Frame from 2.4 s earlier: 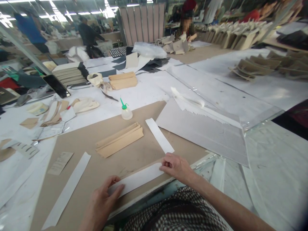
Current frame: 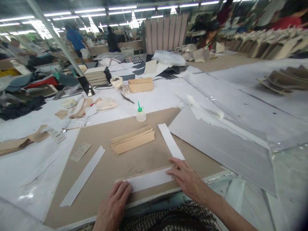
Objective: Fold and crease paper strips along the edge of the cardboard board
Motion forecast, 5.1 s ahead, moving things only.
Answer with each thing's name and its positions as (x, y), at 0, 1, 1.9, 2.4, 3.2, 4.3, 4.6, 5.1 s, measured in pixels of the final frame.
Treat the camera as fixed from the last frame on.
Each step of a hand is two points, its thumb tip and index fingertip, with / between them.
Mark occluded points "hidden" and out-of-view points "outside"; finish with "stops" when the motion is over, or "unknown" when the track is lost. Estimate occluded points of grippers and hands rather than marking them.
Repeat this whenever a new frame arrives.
left hand: (117, 198)/(132, 187) (168, 186)/(171, 178) (167, 186)/(170, 178) (168, 186)/(170, 180) (168, 187)/(170, 180) (168, 186)/(171, 181) (165, 178)/(170, 172) (164, 177)/(169, 172)
right hand: (177, 173)/(168, 174) (184, 178)/(173, 177) (180, 178)/(168, 175) (186, 176)/(178, 178) (179, 178)/(169, 177) (177, 185)/(170, 183) (183, 176)/(173, 173) (182, 172)/(172, 169)

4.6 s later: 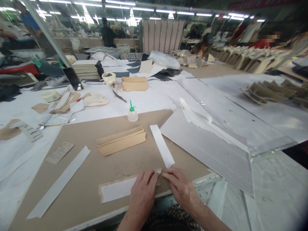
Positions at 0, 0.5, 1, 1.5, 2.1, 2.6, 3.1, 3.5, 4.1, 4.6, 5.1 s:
left hand: (154, 181)/(159, 174) (152, 180)/(158, 175) (153, 181)/(158, 174) (153, 182)/(158, 175) (153, 181)/(158, 175) (153, 181)/(158, 175) (154, 182)/(159, 176) (155, 182)/(159, 177) (153, 181)/(157, 177) (151, 180)/(154, 178) (115, 183)/(117, 178)
right hand: (172, 178)/(161, 175) (171, 175)/(161, 171) (168, 173)/(159, 171) (168, 173)/(158, 171) (167, 171)/(158, 170) (170, 172)/(160, 170) (167, 179)/(158, 177) (170, 178)/(159, 175) (166, 177)/(158, 177) (162, 177)/(157, 174) (157, 173)/(155, 173)

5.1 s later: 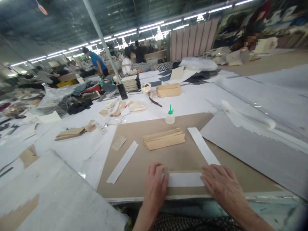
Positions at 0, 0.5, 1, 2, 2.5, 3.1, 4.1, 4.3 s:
left hand: (165, 174)/(167, 170) (156, 178)/(154, 178) (147, 181)/(151, 170) (150, 188)/(153, 183) (149, 188)/(154, 181) (150, 188)/(156, 184) (147, 185)/(155, 179) (148, 186)/(156, 179)
right hand: (205, 175)/(202, 175) (184, 189)/(171, 184) (169, 190)/(160, 186) (167, 189)/(157, 187) (166, 188)/(156, 186) (169, 190)/(157, 184) (169, 190)/(158, 184) (164, 189)/(155, 179)

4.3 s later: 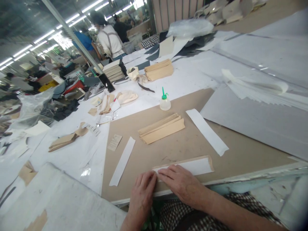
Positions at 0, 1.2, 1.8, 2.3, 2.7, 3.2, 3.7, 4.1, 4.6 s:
left hand: (151, 184)/(158, 175) (151, 173)/(152, 173) (152, 174)/(154, 170) (152, 172)/(155, 171) (150, 175)/(153, 174) (152, 177)/(155, 172) (153, 179)/(158, 175) (153, 176)/(157, 172) (153, 180)/(151, 172)
right hand: (168, 184)/(157, 175) (165, 182)/(156, 174) (165, 182)/(156, 174) (165, 182)/(157, 174) (166, 182)/(155, 174) (166, 182)/(156, 174) (165, 182)/(156, 174) (166, 182)/(156, 174) (165, 177)/(162, 172)

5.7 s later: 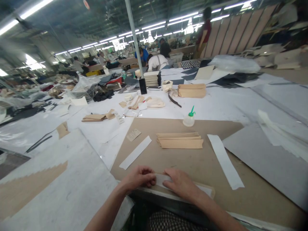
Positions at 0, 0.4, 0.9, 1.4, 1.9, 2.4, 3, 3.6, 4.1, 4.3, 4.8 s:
tan strip with white paper lining: (183, 186) (184, 187) (186, 187) (185, 185) (183, 183) (181, 185) (191, 188) (194, 190) (191, 189) stops
left hand: (157, 176)/(154, 179) (158, 173)/(155, 181) (156, 174)/(157, 174) (156, 171)/(159, 175) (156, 184)/(160, 178) (161, 179)/(165, 175) (171, 186)/(178, 181) (185, 190)/(193, 183) (202, 192)/(208, 190) (209, 190)/(211, 190) (214, 188)/(217, 186)
right hand: (166, 182)/(164, 179) (167, 179)/(164, 175) (166, 177)/(164, 177) (167, 175)/(163, 176) (170, 181)/(165, 178) (184, 181)/(179, 180) (199, 185)/(197, 184) (207, 188)/(207, 187) (213, 191)/(214, 191) (214, 191)/(213, 189) (226, 206)/(221, 195)

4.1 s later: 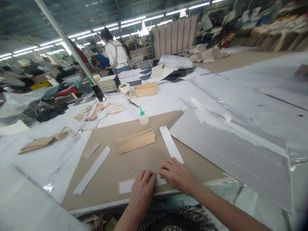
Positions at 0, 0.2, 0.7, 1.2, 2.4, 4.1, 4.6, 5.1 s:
tan strip with white paper lining: (143, 183) (143, 184) (142, 185) (142, 186) (145, 182) hidden hidden (155, 209)
left hand: (153, 181)/(157, 176) (157, 177)/(159, 176) (161, 173)/(163, 170) (163, 178)/(167, 172) (122, 190)/(126, 185) unknown
right hand: (160, 176)/(161, 175) (161, 175)/(160, 174) (171, 183)/(166, 177) stops

